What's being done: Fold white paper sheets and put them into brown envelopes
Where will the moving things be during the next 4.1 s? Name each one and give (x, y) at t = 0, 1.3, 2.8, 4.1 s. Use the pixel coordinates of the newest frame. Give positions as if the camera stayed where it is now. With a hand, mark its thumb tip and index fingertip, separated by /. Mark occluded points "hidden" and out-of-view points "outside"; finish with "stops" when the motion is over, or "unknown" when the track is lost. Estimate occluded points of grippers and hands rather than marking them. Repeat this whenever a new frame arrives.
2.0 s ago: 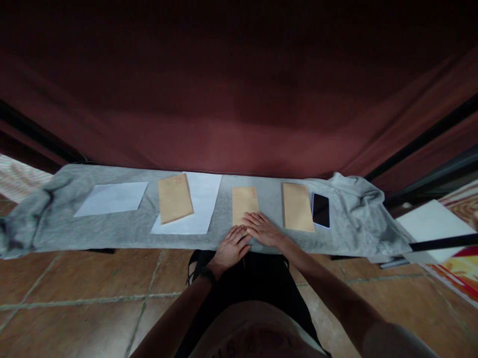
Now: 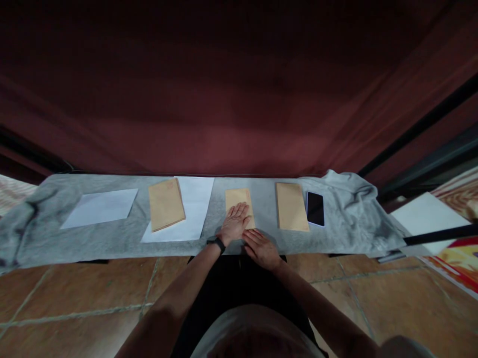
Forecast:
left hand: (248, 219)/(249, 206) (254, 234)/(259, 222) (256, 254)/(258, 237) (250, 238)/(254, 224)
right hand: (245, 249)/(240, 238) (254, 237)/(251, 246) (245, 213)/(244, 203) (256, 245)/(250, 237)

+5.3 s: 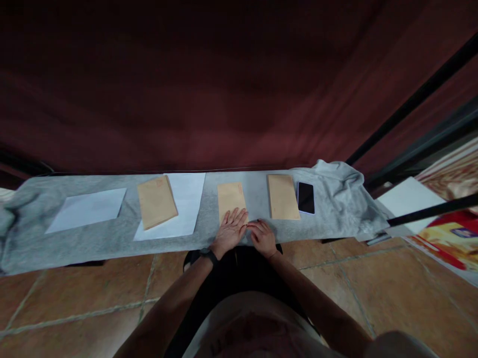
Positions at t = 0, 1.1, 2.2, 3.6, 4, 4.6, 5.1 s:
left hand: (245, 227)/(248, 215) (248, 243)/(247, 228) (227, 224)/(224, 231) (226, 226)/(224, 228) unknown
right hand: (252, 233)/(245, 229) (249, 229)/(246, 223) (236, 231)/(230, 220) (232, 232)/(230, 217) (234, 235)/(228, 221) (245, 219)/(243, 220) (250, 223)/(251, 218)

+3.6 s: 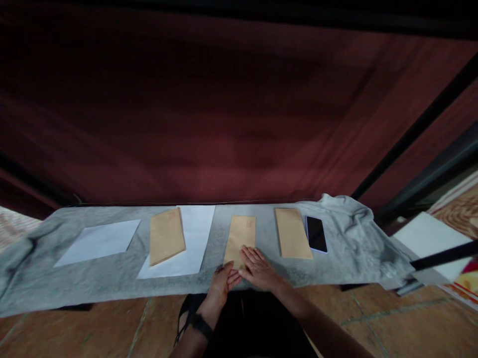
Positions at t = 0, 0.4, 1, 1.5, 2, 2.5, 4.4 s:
right hand: (241, 271)/(239, 253) (243, 274)/(238, 257) (256, 256)/(254, 257) (260, 260)/(261, 254) (262, 264)/(259, 255) (263, 262)/(258, 259) unknown

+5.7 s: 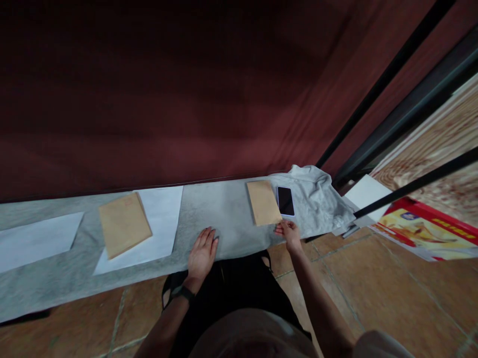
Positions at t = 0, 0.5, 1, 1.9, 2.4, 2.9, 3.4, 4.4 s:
white paper sheet: (146, 227) (146, 227) (146, 227) (146, 227) (146, 227) (146, 227) (147, 226) (157, 228)
left hand: (217, 242)/(216, 231) (216, 242)/(217, 231) (216, 241)/(216, 231) (215, 242)/(217, 231) (198, 241)/(196, 228) (168, 246)/(168, 239) (162, 244)/(155, 247) (184, 233)/(187, 234)
right hand: (278, 219)/(283, 224) (262, 224)/(260, 228) (259, 215)/(255, 215) (255, 203)/(258, 191) (234, 236)/(229, 226) stops

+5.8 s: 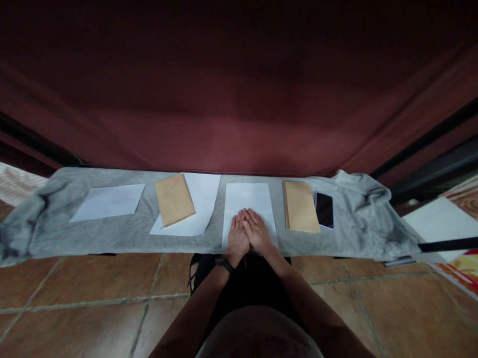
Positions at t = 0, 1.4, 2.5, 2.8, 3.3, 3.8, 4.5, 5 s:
white paper sheet: (249, 215) (249, 214) (250, 215) (250, 215) (250, 214) (249, 214) (249, 217) (243, 223)
left hand: (250, 230)/(251, 214) (238, 240)/(232, 225) (245, 194)/(241, 185) (245, 197)/(241, 187) (250, 228)/(249, 215) (244, 245)/(247, 230) (229, 248)/(237, 241) (220, 236)/(223, 235)
right hand: (246, 222)/(243, 212) (263, 239)/(266, 222) (250, 193)/(251, 184) (250, 193)/(252, 183) (250, 194)/(252, 184) (257, 236)/(257, 222) (267, 250)/(262, 234) (272, 237)/(268, 234)

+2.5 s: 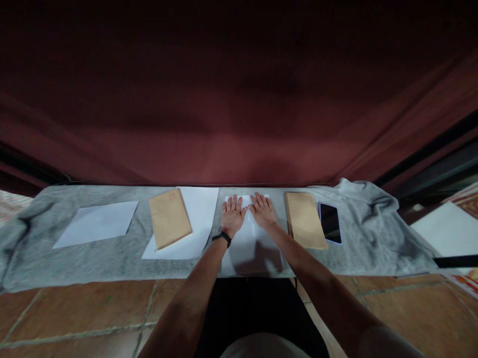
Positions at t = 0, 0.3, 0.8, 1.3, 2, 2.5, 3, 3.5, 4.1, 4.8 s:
white paper sheet: (252, 232) (252, 232) (252, 231) (250, 231) (251, 234) (245, 242) (243, 227) (246, 231) stops
left hand: (245, 209)/(241, 199) (246, 212)/(241, 201) (252, 247)/(251, 232) (247, 267)/(249, 250) (231, 272)/(238, 264) (220, 264)/(223, 260) (226, 239)/(212, 223) (226, 240)/(223, 224) (246, 239)/(246, 224) (236, 239)/(227, 225)
right hand: (251, 207)/(251, 197) (251, 207)/(252, 196) (251, 208)/(253, 197) (261, 256)/(259, 240) (272, 272)/(266, 254) (278, 259)/(272, 255) (270, 231)/(269, 234) (273, 233)/(273, 230) (246, 234)/(244, 223) (261, 227)/(266, 214)

